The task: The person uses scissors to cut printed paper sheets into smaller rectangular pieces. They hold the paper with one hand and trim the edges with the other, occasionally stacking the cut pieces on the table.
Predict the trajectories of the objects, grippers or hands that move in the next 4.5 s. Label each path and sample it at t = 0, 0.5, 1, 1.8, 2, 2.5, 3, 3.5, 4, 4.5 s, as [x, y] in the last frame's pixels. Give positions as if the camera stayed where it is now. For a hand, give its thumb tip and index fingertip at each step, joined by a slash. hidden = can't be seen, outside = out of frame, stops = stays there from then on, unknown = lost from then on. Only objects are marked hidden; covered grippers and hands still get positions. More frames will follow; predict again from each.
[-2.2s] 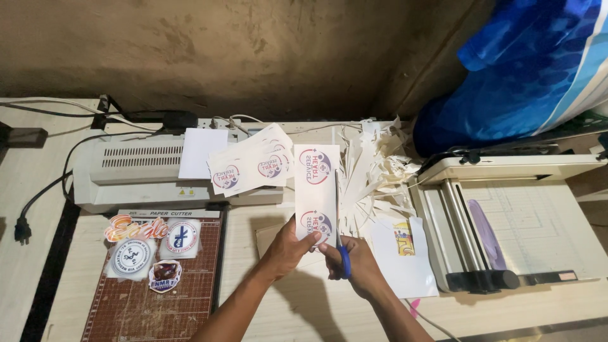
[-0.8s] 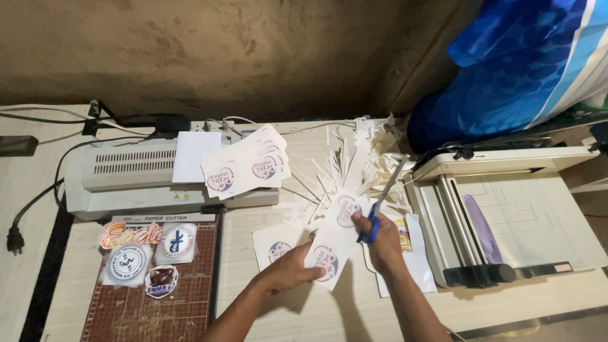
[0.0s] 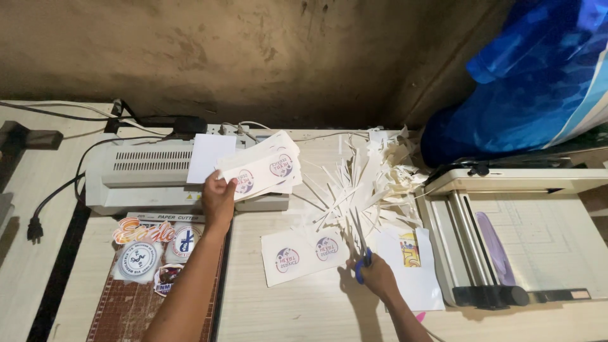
blue-handled scissors: [361, 249] [361, 250] [362, 250] [361, 250] [361, 248] [367, 249] [368, 254] [355, 243] [331, 266] [330, 258]
paper sheet with two heart logos: [306, 255] [307, 250] [312, 250] [317, 253] [319, 255] [319, 258] [323, 257] [302, 253] [261, 226] [263, 222]
left hand: [235, 182]/[220, 174] [307, 279]/[306, 257] [294, 259]/[296, 262] [302, 260]/[296, 258] [303, 259]/[296, 257] [299, 258]/[298, 260] [290, 256]/[288, 239] [328, 264]/[325, 247] [301, 217]/[297, 210] [311, 213]/[306, 202]
right hand: [348, 263]/[356, 266] [349, 264]/[362, 270] [350, 265]/[362, 264] [350, 264]/[359, 265] [350, 264]/[358, 265] [356, 258]/[358, 264] [353, 266]/[358, 271] [338, 259]/[342, 260] [316, 285]/[318, 281] [312, 274]/[315, 276]

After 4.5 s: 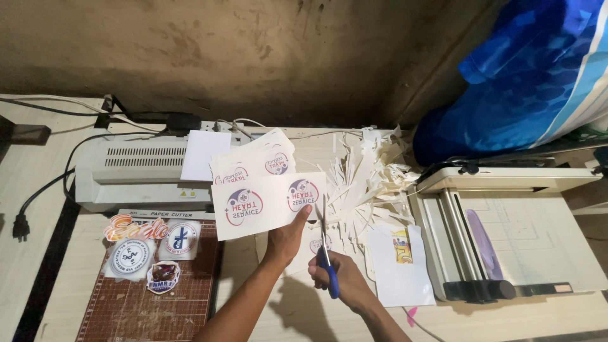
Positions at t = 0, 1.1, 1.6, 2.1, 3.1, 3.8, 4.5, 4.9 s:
blue-handled scissors: [326, 252] [339, 241] [342, 242] [369, 227] [381, 214] [373, 219] [333, 254] [334, 249]
paper sheet with two heart logos: [271, 204] [284, 209] [290, 209] [297, 209] [316, 249] [295, 219] [280, 199] [278, 196]
left hand: [308, 207]/[303, 197] [324, 219]/[320, 206] [329, 220]/[323, 207] [331, 226]/[326, 211] [324, 228]/[327, 220] [333, 230]/[328, 216] [321, 204]/[315, 193] [321, 202]/[316, 191]
right hand: [309, 267]/[312, 269] [321, 255]/[326, 263] [325, 253]/[331, 265] [351, 235]/[344, 241] [357, 228]/[358, 223] [344, 232]/[346, 235] [316, 268]/[319, 273] [316, 263]/[322, 273]

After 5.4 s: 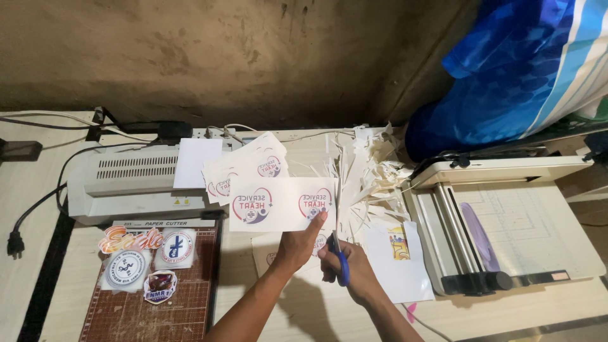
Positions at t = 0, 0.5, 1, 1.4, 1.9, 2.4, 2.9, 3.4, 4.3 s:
blue-handled scissors: [338, 238] [345, 234] [366, 218] [366, 216] [352, 226] [325, 255] [328, 251] [328, 249] [335, 237]
paper sheet with two heart logos: [282, 204] [294, 197] [320, 205] [321, 206] [311, 196] [297, 170] [303, 167] [304, 167] [314, 181]
left hand: [324, 214]/[319, 204] [332, 211]/[331, 203] [324, 238]/[335, 219] [337, 252]/[326, 214] [316, 227]/[315, 223] [304, 203]/[303, 200] [307, 203]/[307, 200] [309, 204]/[308, 202] [317, 219]/[314, 215]
right hand: [320, 251]/[323, 258] [329, 245]/[333, 256] [345, 234]/[349, 235] [340, 231]/[341, 234] [333, 238]/[334, 242] [308, 271]/[310, 272] [311, 266]/[315, 269] [311, 264]/[318, 273] [315, 249]/[322, 259]

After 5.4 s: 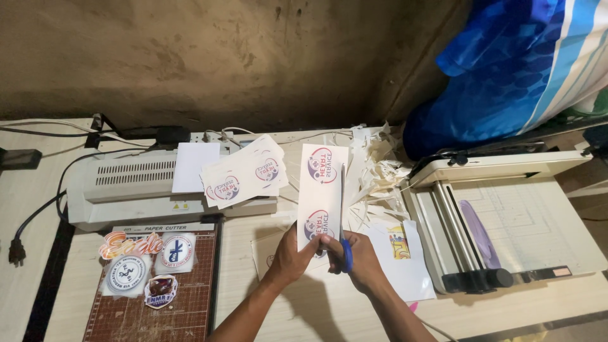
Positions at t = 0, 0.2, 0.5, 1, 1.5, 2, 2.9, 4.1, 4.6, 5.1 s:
blue-handled scissors: [343, 228] [343, 228] [347, 220] [352, 214] [366, 211] [335, 236] [370, 200] [326, 252] [332, 244] [334, 241]
paper sheet with two heart logos: [321, 197] [322, 197] [325, 201] [329, 205] [323, 205] [305, 222] [328, 214] [298, 168] [308, 182] [310, 184]
left hand: [320, 235]/[319, 224] [320, 235]/[319, 225] [325, 240]/[324, 229] [332, 243]/[330, 231] [316, 234]/[316, 223] [303, 235]/[306, 228] [323, 245]/[324, 239] [307, 203]/[306, 203] [314, 218]/[314, 212] [317, 221]/[316, 216]
right hand: [323, 236]/[324, 250] [323, 237]/[326, 250] [329, 231]/[327, 237] [333, 226]/[330, 231] [349, 219]/[348, 222] [329, 245]/[339, 238] [345, 214]/[349, 214] [310, 266]/[318, 275] [314, 258]/[321, 265] [314, 253]/[324, 266]

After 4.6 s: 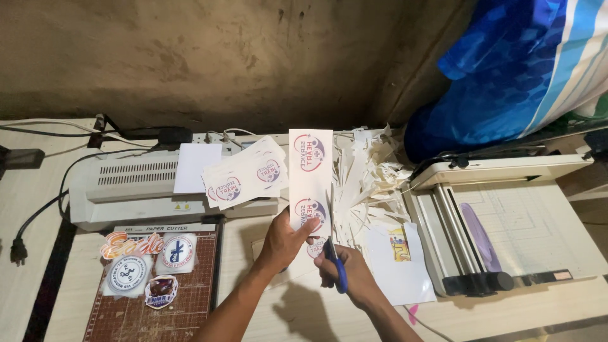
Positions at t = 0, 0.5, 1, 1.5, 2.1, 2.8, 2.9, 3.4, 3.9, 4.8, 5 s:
blue-handled scissors: [333, 245] [335, 243] [344, 236] [344, 236] [354, 215] [394, 193] [395, 194] [370, 212] [353, 246] stops
paper sheet with two heart logos: [311, 183] [314, 185] [325, 197] [326, 200] [335, 206] [337, 234] [332, 228] [303, 219] [240, 179] [243, 187] [243, 187]
left hand: [316, 219]/[316, 214] [319, 222]/[318, 217] [327, 237]/[322, 225] [328, 240]/[324, 232] [334, 248]/[332, 233] [325, 267]/[323, 255] [316, 259]/[315, 248] [272, 220]/[273, 222] [218, 187]/[216, 187] [283, 278]/[282, 267] [275, 269]/[277, 271]
right hand: [316, 259]/[322, 266] [315, 254]/[325, 267] [324, 246]/[325, 256] [325, 243]/[327, 257] [335, 227]/[332, 233] [365, 210]/[371, 210] [366, 211]/[370, 211] [347, 226]/[352, 227] [344, 259]/[345, 264] [338, 265]/[344, 268] [339, 264]/[346, 270]

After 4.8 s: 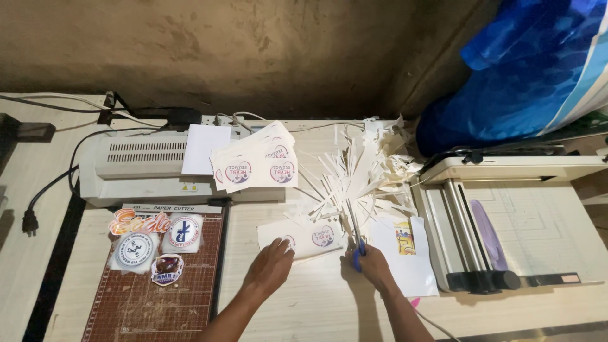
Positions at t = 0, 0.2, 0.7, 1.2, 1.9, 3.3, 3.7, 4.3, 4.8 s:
blue-handled scissors: [357, 239] [358, 239] [365, 243] [371, 221] [330, 242] [334, 245] [348, 232] [366, 227] [375, 215]
paper sheet with two heart logos: [302, 239] [303, 240] [314, 257] [310, 230] [257, 199] [269, 195] [290, 203] [314, 189] [328, 193]
left hand: [291, 263]/[290, 252] [283, 254]/[284, 256] [291, 256]/[294, 258] [300, 237]/[295, 226] [303, 202]/[299, 191] [316, 199]/[311, 184] [333, 214]/[330, 204] [344, 209]/[344, 202] [331, 232]/[337, 222]
right hand: [346, 253]/[351, 257] [346, 253]/[353, 259] [359, 241]/[349, 257] [350, 236]/[355, 243] [315, 262]/[317, 261] [316, 259]/[321, 265] [328, 245]/[333, 254] [348, 237]/[350, 244] [352, 228]/[355, 228]

